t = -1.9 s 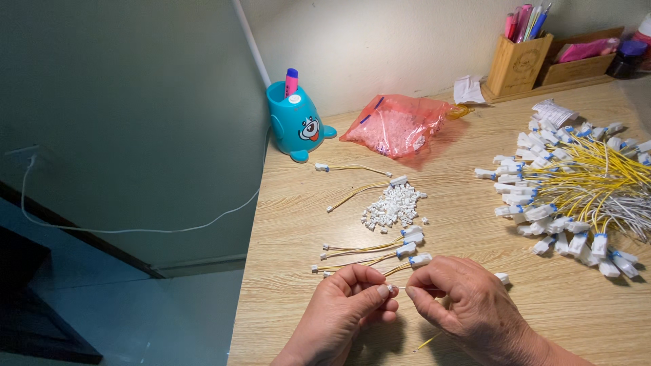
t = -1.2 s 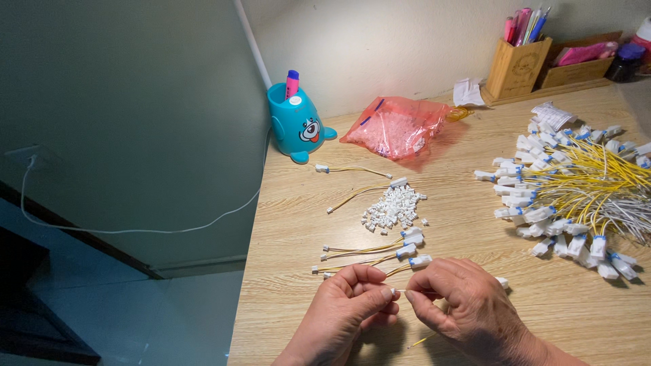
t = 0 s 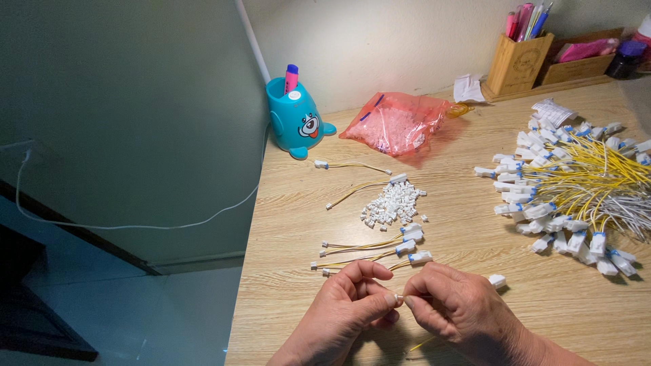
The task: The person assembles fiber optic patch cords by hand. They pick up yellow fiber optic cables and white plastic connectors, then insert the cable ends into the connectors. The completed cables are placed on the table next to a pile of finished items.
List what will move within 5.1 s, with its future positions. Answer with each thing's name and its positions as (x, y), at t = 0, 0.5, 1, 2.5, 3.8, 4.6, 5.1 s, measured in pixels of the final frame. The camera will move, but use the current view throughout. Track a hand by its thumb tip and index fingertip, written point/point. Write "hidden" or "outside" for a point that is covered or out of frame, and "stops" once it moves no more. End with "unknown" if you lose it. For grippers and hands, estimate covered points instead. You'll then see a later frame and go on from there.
small white connector housing: (397, 298) (397, 299) (383, 286) (392, 292) (397, 298) stops
yellow and white cable with white-blue plug: (441, 313) (442, 314) (449, 301) (444, 307) (442, 312) stops
left hand: (395, 296)/(387, 278) (396, 298)/(388, 276) (384, 289)/(372, 268) (393, 292)/(381, 271) (397, 298)/(387, 275) stops

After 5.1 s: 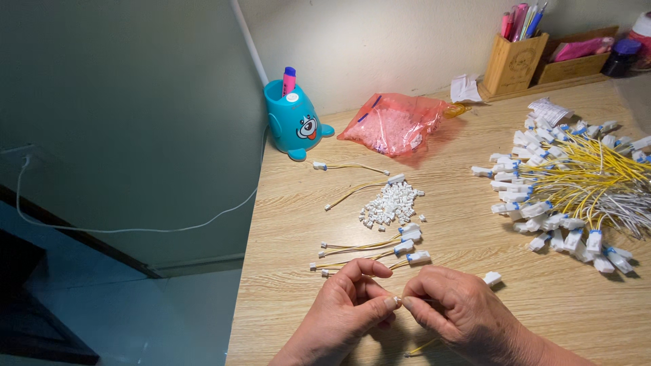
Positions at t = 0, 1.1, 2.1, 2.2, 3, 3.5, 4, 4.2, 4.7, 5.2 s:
small white connector housing: (396, 300) (389, 291) (390, 290) (390, 289) (395, 297) (395, 297) (395, 293) (395, 293) (388, 287) (385, 283)
yellow and white cable with white-blue plug: (440, 314) (439, 306) (440, 306) (439, 306) (437, 319) (438, 320) (436, 311) (437, 313) (431, 301) (440, 294)
left hand: (397, 301)/(388, 276) (389, 291)/(386, 273) (391, 292)/(386, 283) (391, 292)/(386, 284) (396, 295)/(389, 276) (397, 296)/(388, 276) (394, 294)/(384, 270) (394, 293)/(385, 270) (388, 287)/(380, 266) (384, 285)/(388, 276)
right hand: (407, 301)/(413, 306) (407, 294)/(411, 295) (406, 293)/(409, 296) (405, 292)/(410, 295) (403, 295)/(407, 299) (401, 298)/(405, 300) (403, 295)/(408, 297) (403, 294)/(405, 296) (419, 326)/(414, 301) (480, 311)/(470, 276)

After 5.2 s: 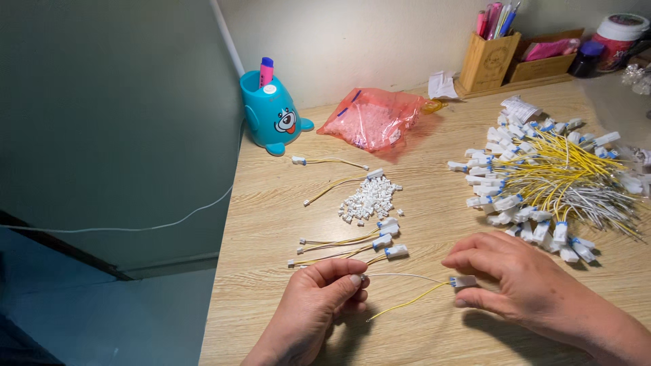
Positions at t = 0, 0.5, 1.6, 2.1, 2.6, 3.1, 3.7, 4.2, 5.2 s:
yellow and white cable with white-blue plug: (417, 286) (424, 264) (419, 266) (417, 267) (419, 264) (419, 265) (415, 260) stops
left hand: (362, 279)/(366, 269) (360, 277)/(364, 270) (362, 274)/(364, 275) (356, 269)/(357, 269) (355, 269)/(360, 264) (353, 266)/(361, 268) stops
right hand: (455, 301)/(445, 267) (457, 275)/(447, 271) (467, 277)/(457, 265) (469, 278)/(461, 261) (474, 273)/(464, 250) (474, 272)/(465, 250) (478, 254)/(463, 249) (475, 250)/(460, 252) (477, 249)/(463, 250)

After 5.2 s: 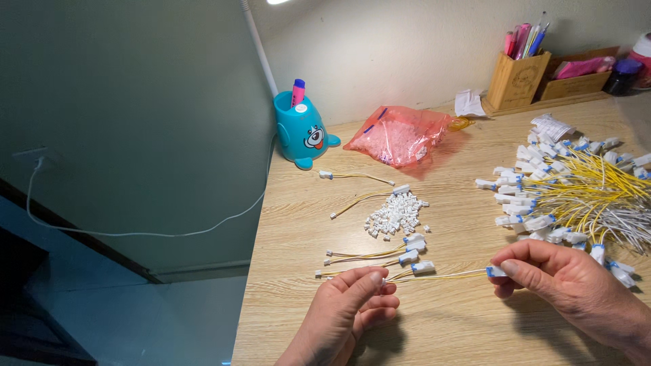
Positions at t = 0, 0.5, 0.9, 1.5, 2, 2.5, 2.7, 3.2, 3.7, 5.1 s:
small white connector housing: (384, 281) (382, 281) (381, 278) (378, 277) (377, 278) (375, 282) (375, 282) (374, 280) stops
yellow and white cable with white-blue plug: (445, 276) (446, 278) (444, 279) (439, 282) (440, 281) (433, 279) (432, 281) (432, 277) (435, 278) (428, 276)
right hand: (507, 268)/(492, 268) (513, 263)/(495, 267) (510, 264)/(493, 269) (504, 271)/(490, 275) (504, 269)/(492, 273) (493, 266)/(478, 270) (491, 267)/(479, 270) (497, 268)/(482, 265) (501, 268)/(481, 263) (493, 267)/(476, 263)

